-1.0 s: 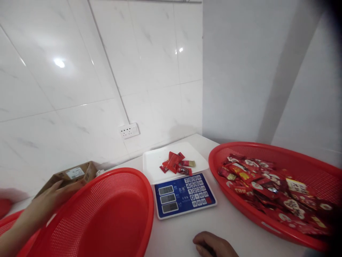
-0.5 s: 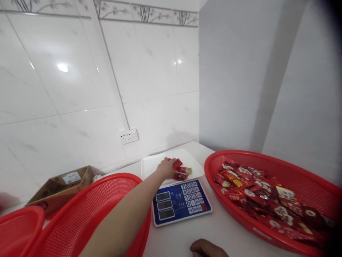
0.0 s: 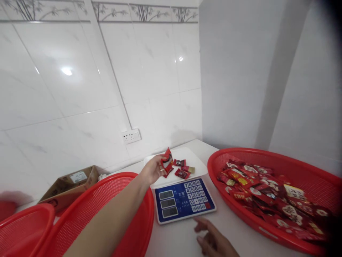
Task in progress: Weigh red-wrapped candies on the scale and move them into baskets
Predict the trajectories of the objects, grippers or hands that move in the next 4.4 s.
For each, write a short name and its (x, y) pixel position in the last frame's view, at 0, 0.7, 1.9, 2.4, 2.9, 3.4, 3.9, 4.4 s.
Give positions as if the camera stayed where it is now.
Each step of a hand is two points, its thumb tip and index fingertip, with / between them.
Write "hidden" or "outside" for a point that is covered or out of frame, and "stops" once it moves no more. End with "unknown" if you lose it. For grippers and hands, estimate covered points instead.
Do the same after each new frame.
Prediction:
bunch of red candy packets: (166, 158) (168, 200) (114, 239) stops
small red and black candy: (182, 173) (182, 173) (137, 183) (126, 190) (119, 201) (120, 229) stops
small red and white candy: (168, 170) (168, 170) (168, 170) (168, 170) (168, 170) (164, 175) (159, 169) hidden
left hand: (168, 161)/(169, 156) (171, 199)/(167, 196) (138, 175)/(141, 176) (128, 183)/(128, 179) (124, 198)/(123, 197) (123, 214)/(129, 211) (135, 196)/(138, 187) unknown
right hand: (198, 224)/(193, 208) (170, 193)/(170, 199) (137, 180)/(137, 177) (144, 173)/(144, 173) (142, 130)/(140, 129) (166, 174)/(157, 174) (159, 172)/(158, 173) (168, 161)/(167, 158)

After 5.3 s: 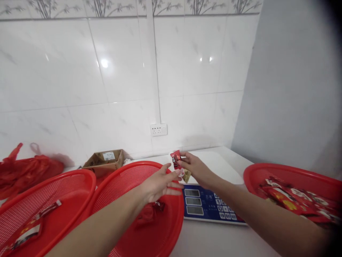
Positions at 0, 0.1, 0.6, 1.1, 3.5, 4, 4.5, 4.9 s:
small red and black candy: (176, 159) (169, 164) (166, 179) (159, 202) hidden hidden hidden hidden
red and gold candy: (184, 175) (177, 184) (140, 180) hidden hidden hidden hidden hidden
handful of red-wrapped candies: hidden hidden hidden hidden hidden hidden (313, 179) (231, 174)
left hand: (179, 169)/(175, 164) (180, 175)/(177, 168) (149, 180)/(149, 177) (151, 192)/(158, 180) unknown
right hand: (177, 162)/(174, 157) (172, 167)/(168, 161) (169, 177)/(162, 175) (193, 186)/(186, 178) (311, 187)/(299, 185) (327, 221)/(315, 211) (315, 190)/(304, 183) (235, 184)/(230, 176)

